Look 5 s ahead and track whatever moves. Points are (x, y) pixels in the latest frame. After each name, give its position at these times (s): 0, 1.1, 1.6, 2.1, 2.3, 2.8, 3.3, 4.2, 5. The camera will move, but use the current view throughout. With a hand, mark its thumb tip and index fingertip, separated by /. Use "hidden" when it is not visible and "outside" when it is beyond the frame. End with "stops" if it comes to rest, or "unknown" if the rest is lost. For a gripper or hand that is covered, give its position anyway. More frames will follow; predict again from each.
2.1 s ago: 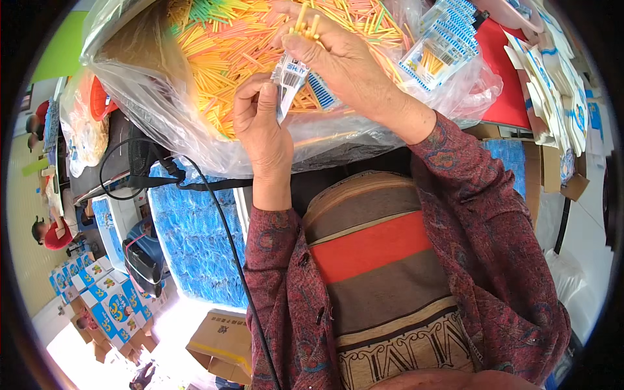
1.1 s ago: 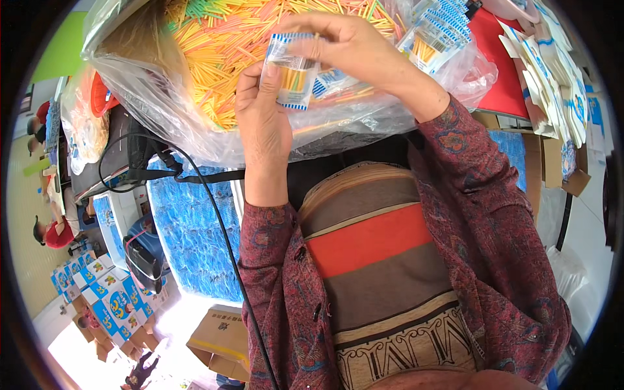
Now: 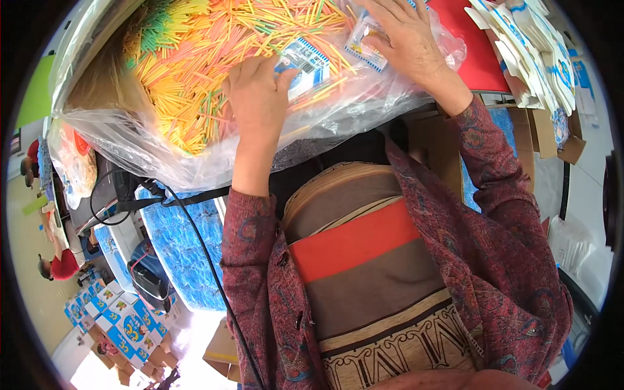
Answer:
blue and white plastic packet: (303, 66) (275, 55) (289, 86) (254, 100) (234, 107) (207, 107) (202, 110) (209, 107) (226, 106)
bunch of pink candy sticks: hidden hidden hidden hidden hidden hidden (229, 31) (230, 29) (218, 52)
left hand: (289, 71)/(280, 63) (258, 59)/(250, 57) (274, 87)/(273, 89) (227, 107)/(232, 106) (211, 115)/(215, 112) (185, 119)/(189, 114) (186, 121)/(189, 118) (191, 121)/(192, 118) (209, 117)/(203, 116)
right hand: (373, 39)/(359, 4) (284, 40)/(284, 40) (291, 76)/(301, 72) (230, 38)/(220, 41) (225, 40)/(218, 40) (245, 48)/(235, 47) (247, 35)/(238, 30) (228, 37)/(232, 38) (204, 29)/(203, 48)

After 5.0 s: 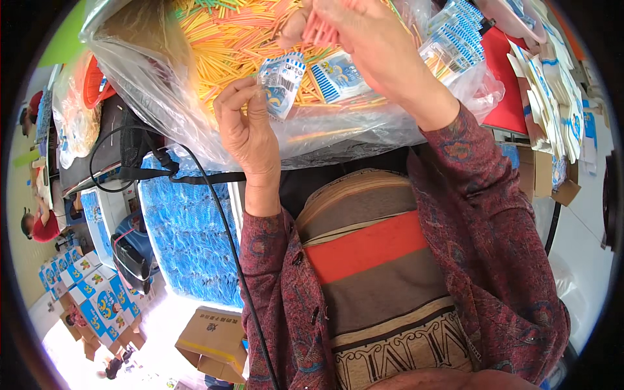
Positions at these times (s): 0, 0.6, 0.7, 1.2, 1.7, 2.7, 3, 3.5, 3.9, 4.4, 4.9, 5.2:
blue and white plastic packet: (280, 85) (297, 86) (299, 88) (308, 80) (325, 92) (313, 88) (316, 96) (310, 94) (327, 61) (341, 85) (434, 62) (433, 64)
bunch of pink candy sticks: (323, 25) (319, 42) (319, 46) (340, 41) (338, 50) (371, 24) (353, 39) (333, 62) (322, 75) (340, 99) (427, 64) (428, 66)
left hand: (263, 91)/(258, 88) (297, 84)/(284, 80) (297, 84)/(282, 79) (295, 82)/(281, 75) (303, 89)/(298, 87) (298, 89)/(293, 90) (304, 89)/(299, 92) (297, 85)/(293, 86) (310, 70)/(301, 62) (333, 90)/(329, 78) (339, 82)/(336, 73) (351, 74)/(344, 61)
right hand: outside/(303, 15) (305, 60)/(307, 49) (309, 61)/(319, 55) (327, 48)/(336, 47) (329, 68)/(329, 56) (362, 8)/(327, 0) (354, 30)/(318, 37) (311, 61)/(293, 52) (320, 66)/(312, 35) (343, 74)/(334, 48) (438, 64)/(442, 41) (434, 59)/(446, 30)

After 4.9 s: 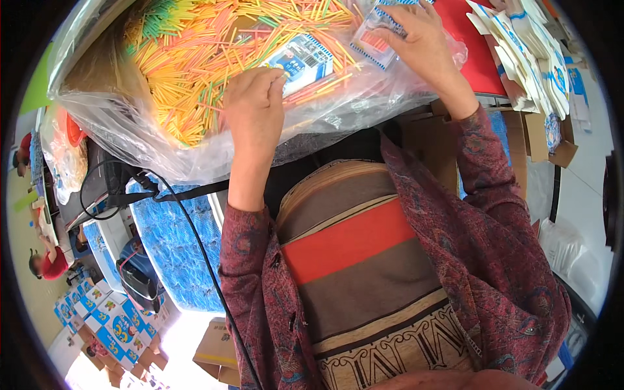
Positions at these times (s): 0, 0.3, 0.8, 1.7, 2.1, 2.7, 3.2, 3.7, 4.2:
blue and white plastic packet: (297, 62) (297, 62) (302, 60) (269, 102) (247, 128) (263, 140) (293, 142) (285, 140) (295, 158)
left hand: (282, 81)/(278, 73) (297, 70)/(287, 58) (284, 63)/(278, 60) (267, 101)/(257, 88) (243, 119)/(242, 120) (260, 131)/(254, 129) (284, 139)/(282, 138) (278, 143)/(274, 141) (287, 160)/(290, 158)
right hand: (384, 38)/(384, 13) (377, 34)/(382, 0) (338, 31)/(340, 8) (292, 85)/(293, 82) (258, 76)/(262, 78) (313, 67)/(314, 62) (338, 92)/(334, 81) (326, 80)/(322, 72) (325, 93)/(324, 82)

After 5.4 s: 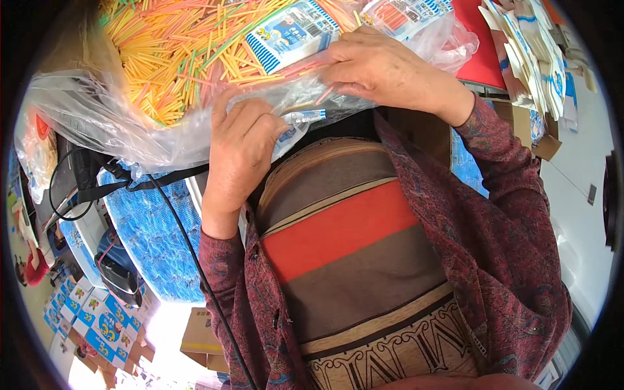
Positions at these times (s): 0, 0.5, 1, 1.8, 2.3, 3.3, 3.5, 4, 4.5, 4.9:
blue and white plastic packet: (294, 130) (300, 144) (302, 149) (277, 112) (273, 108) (272, 107) (272, 106) (271, 106) (235, 96) (169, 46)
left hand: (281, 126)/(279, 127) (286, 139)/(283, 140) (285, 146)/(286, 144) (261, 110)/(253, 106) (258, 106)/(250, 104) (256, 105)/(249, 105) (255, 105)/(248, 105) (254, 105)/(248, 104) (218, 101)/(216, 98) (158, 57)/(170, 31)
right hand: (341, 87)/(333, 78) (331, 65)/(328, 53) (321, 62)/(321, 55) (219, 31)/(208, 23) (221, 30)/(211, 21) (248, 6)/(248, 5) (243, 8)/(235, 5) (248, 16)/(240, 10) outside (188, 6)/(182, 6)

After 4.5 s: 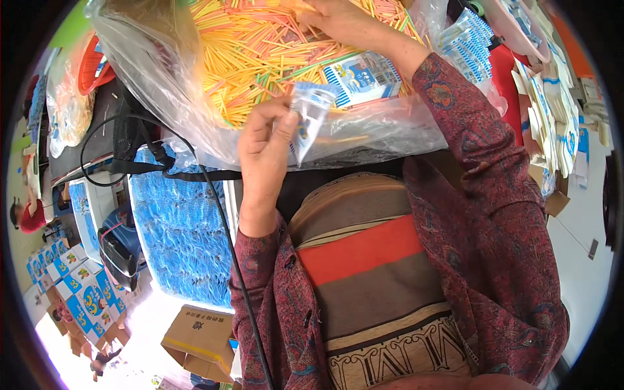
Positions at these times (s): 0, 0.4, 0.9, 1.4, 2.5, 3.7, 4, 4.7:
blue and white plastic packet: (308, 117) (257, 51) (246, 50) (273, 74) (291, 74) (314, 72) (331, 75) (420, 73)
bunch of yellow and orange candy sticks: (300, 8) (299, 19) (302, 24) (318, 8) (292, 81) (320, 83) (335, 90) (422, 89)
left hand: (292, 117)/(290, 113) (247, 57)/(261, 36) (247, 50)/(258, 33) (258, 79)/(252, 77) (276, 73)/(268, 72) (312, 78)/(290, 53) (334, 93)/(310, 60) (399, 95)/(390, 64)
right hand: (300, 12)/(303, 16) (283, 20)/(274, 16) (285, 12)/(270, 21) outside (289, 26)/(266, 19) (326, 36)/(308, 13) (352, 78)/(338, 20) (425, 82)/(430, 45)

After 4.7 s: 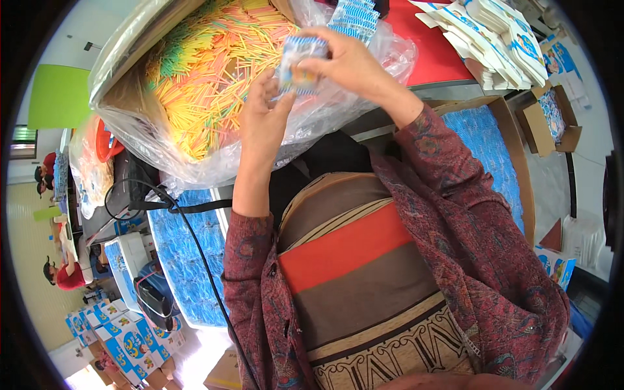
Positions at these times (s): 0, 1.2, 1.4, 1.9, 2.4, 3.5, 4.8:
blue and white plastic packet: (301, 65) (342, 54) (342, 54) (342, 54) (342, 54) (342, 54) hidden
blue and white plastic packet: (270, 98) (270, 98) (270, 98) (270, 98) (271, 91) (264, 121) (241, 129)
bunch of yellow and orange candy sticks: (303, 75) hidden hidden (334, 60) (334, 60) (334, 60) hidden
left hand: (290, 90)/(276, 72) (251, 128)/(247, 121) (266, 96)/(258, 88) (270, 91)/(259, 84) (260, 88)/(249, 82) (266, 122)/(262, 122) (239, 134)/(236, 135)
right hand: (297, 69)/(290, 41) (311, 48)/(307, 18) (280, 86)/(272, 77) (274, 72)/(271, 67) (263, 73)/(260, 67) (264, 106)/(270, 103) (233, 99)/(227, 94)

